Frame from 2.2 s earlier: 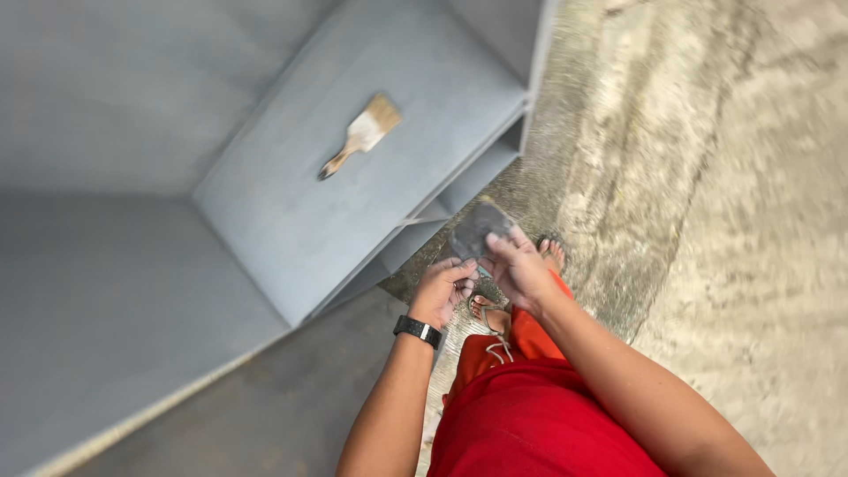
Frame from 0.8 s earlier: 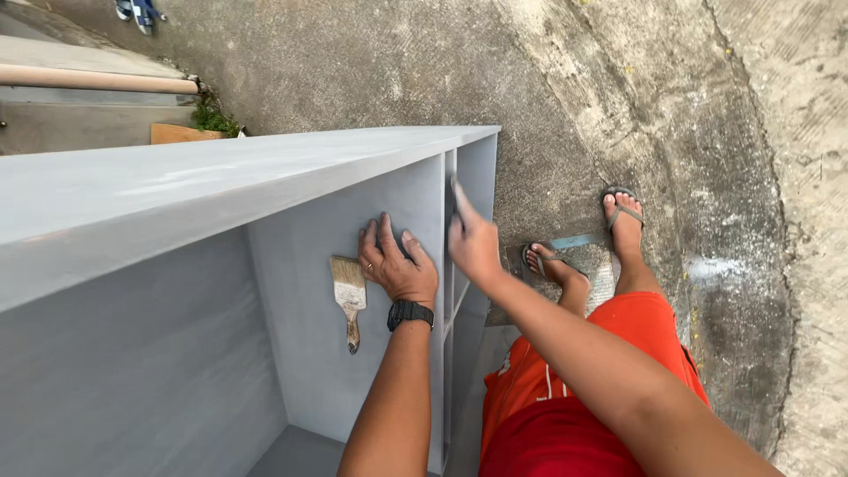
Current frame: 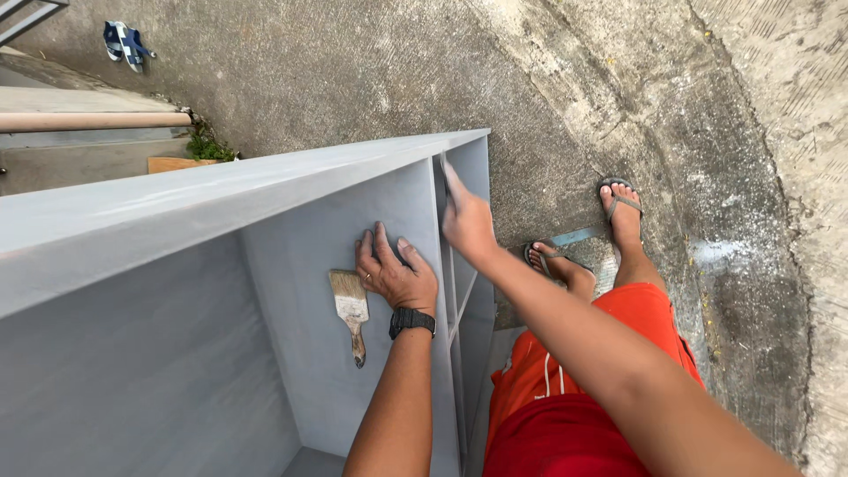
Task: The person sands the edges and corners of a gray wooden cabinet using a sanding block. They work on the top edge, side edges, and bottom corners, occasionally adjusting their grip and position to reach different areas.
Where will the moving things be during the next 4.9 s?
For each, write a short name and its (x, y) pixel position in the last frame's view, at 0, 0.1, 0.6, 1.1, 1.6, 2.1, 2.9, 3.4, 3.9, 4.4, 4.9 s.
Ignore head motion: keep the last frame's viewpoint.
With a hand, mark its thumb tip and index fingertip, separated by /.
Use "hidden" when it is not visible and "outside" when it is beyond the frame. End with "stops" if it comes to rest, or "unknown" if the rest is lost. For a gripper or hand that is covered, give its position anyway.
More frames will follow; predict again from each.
dark gray sandpaper piece: (443, 179) (448, 214) (462, 156) (436, 165) (442, 153) (428, 161) (444, 169) (445, 181) (434, 152) (432, 164) (440, 154)
right hand: (452, 206)/(440, 163) (458, 238)/(446, 202) (468, 190)/(461, 142) (457, 203)/(437, 153) (455, 189)/(440, 138) (454, 201)/(431, 149) (456, 202)/(444, 150) (453, 209)/(445, 162) (446, 169)/(431, 112) (452, 213)/(432, 155) (456, 193)/(443, 136)

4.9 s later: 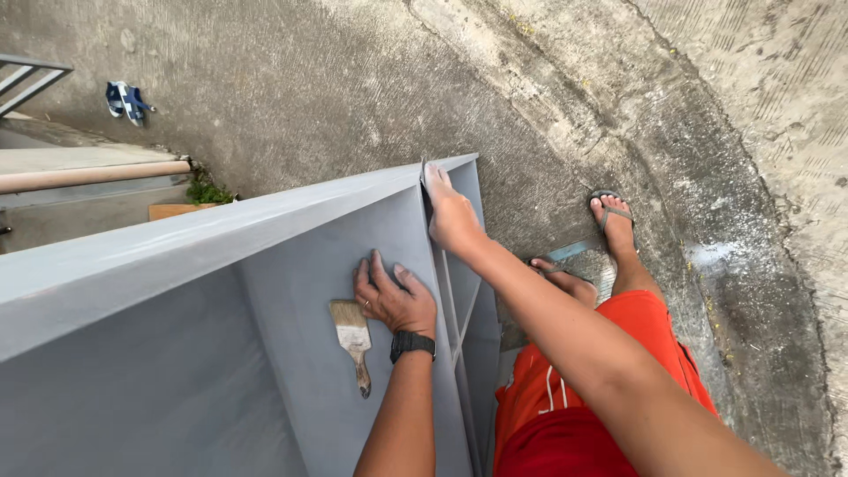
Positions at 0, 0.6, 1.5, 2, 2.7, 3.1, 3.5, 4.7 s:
dark gray sandpaper piece: (425, 180) (413, 183) (432, 217) (440, 251) (443, 262) (445, 268) (450, 291) (454, 330)
right hand: (443, 216)/(427, 163) (437, 229)/(416, 170) (451, 257)/(436, 205) (459, 291)/(446, 241) (453, 297)/(446, 247) (455, 303)/(447, 255) (458, 324)/(454, 286) (465, 358)/(460, 310)

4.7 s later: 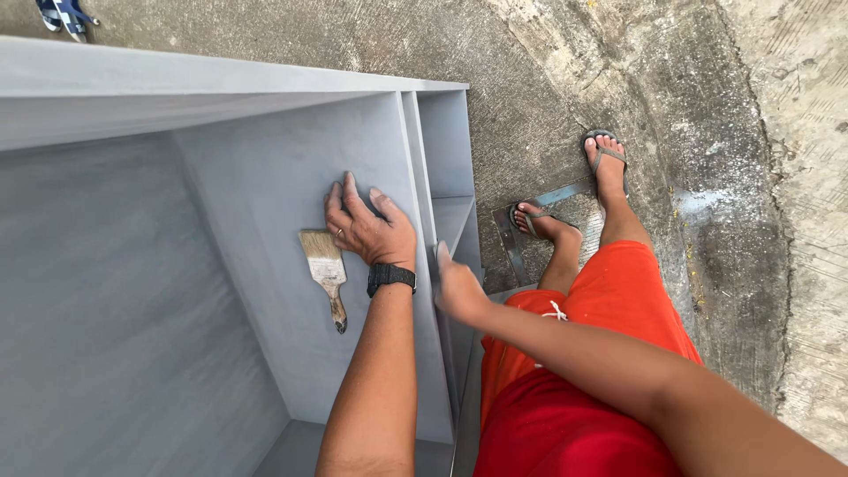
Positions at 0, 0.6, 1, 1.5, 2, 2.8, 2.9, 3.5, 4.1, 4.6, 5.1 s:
dark gray sandpaper piece: (436, 266) (444, 282) (447, 274) (445, 296) (439, 290) (439, 304) (440, 303) (439, 304) (434, 307) (433, 306) (431, 300)
right hand: (447, 295)/(444, 246) (450, 313)/(451, 268) (452, 296)/(453, 254) (453, 327)/(447, 283) (445, 319)/(451, 276) (451, 335)/(448, 294) (450, 332)/(451, 295) (449, 335)/(445, 302) (452, 352)/(444, 305) (453, 347)/(442, 301) (451, 338)/(441, 291)

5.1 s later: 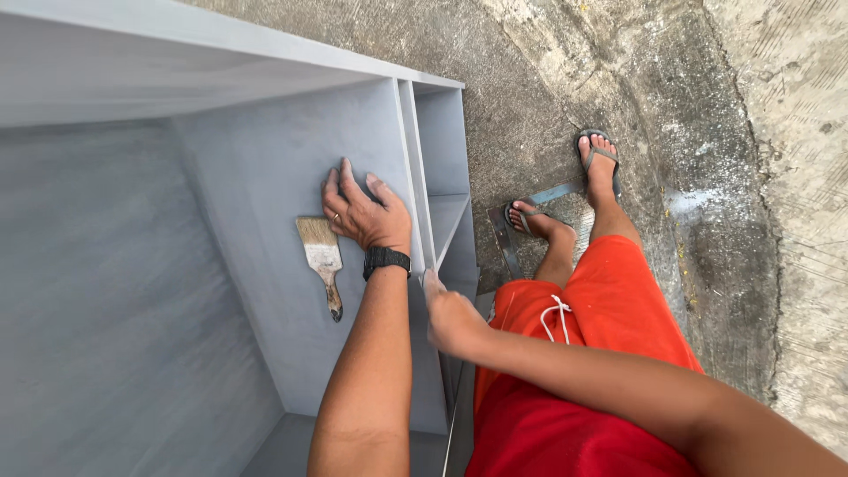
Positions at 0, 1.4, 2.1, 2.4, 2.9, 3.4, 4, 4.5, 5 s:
dark gray sandpaper piece: (425, 289) (421, 272) (418, 236) (416, 231) (404, 149) (404, 149) (400, 118) (453, 277) (437, 292)
right hand: (444, 325)/(435, 280) (443, 311)/(431, 266) (433, 272)/(426, 222) (436, 261)/(424, 217) (418, 194)/(410, 144) (421, 187)/(407, 140) (420, 166)/(405, 114) (471, 305)/(455, 277) (445, 315)/(445, 280)

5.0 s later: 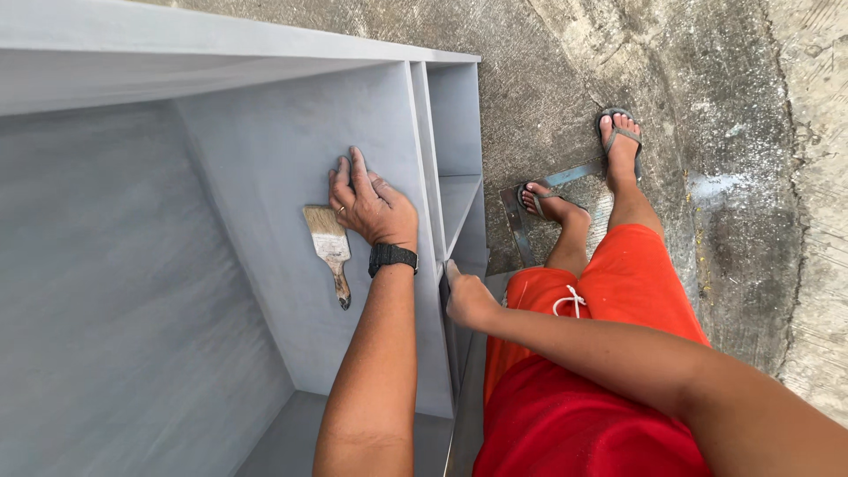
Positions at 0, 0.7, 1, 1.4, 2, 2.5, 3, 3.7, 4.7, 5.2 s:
dark gray sandpaper piece: (447, 281) (447, 281) (446, 285) (445, 288) (448, 286) (447, 292) (445, 290) (449, 296) (446, 285) (450, 309)
right hand: (454, 305)/(455, 268) (453, 302)/(456, 278) (452, 306)/(456, 275) (455, 311)/(457, 279) (456, 306)/(454, 284) (456, 313)/(455, 290) (457, 312)/(457, 290) (461, 321)/(458, 291) (457, 298)/(457, 293) (456, 321)/(457, 323)

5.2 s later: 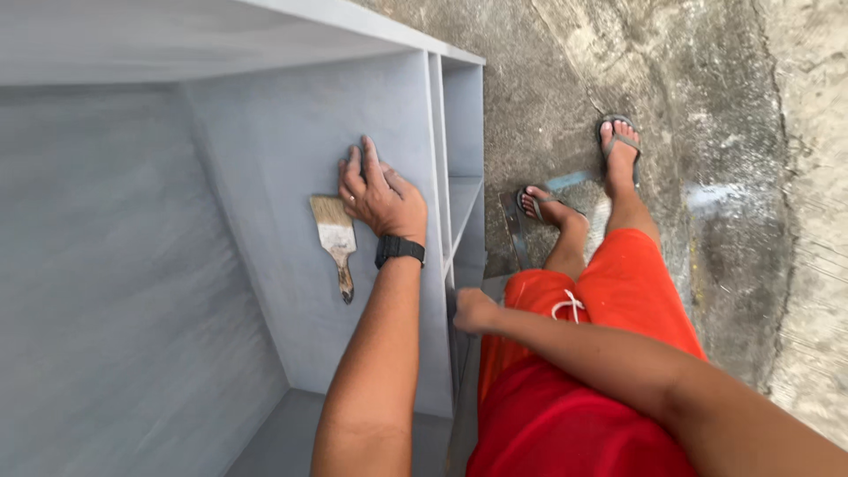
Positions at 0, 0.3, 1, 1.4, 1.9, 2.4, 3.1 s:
dark gray sandpaper piece: (453, 309) (452, 303) (486, 266) (546, 230) (550, 207) (502, 213) (415, 275)
left hand: (381, 174)/(367, 147) (381, 175)/(368, 148) (384, 174)/(369, 147) (408, 191)/(385, 167) (497, 257)/(511, 282) (512, 267)/(473, 252) (440, 286)/(453, 289)
right hand: (459, 320)/(460, 323) (458, 314)/(459, 319) (480, 265)/(478, 261) (556, 244)/(541, 236) (553, 213)/(548, 210) (526, 213)/(515, 202) (442, 204)/(420, 197)

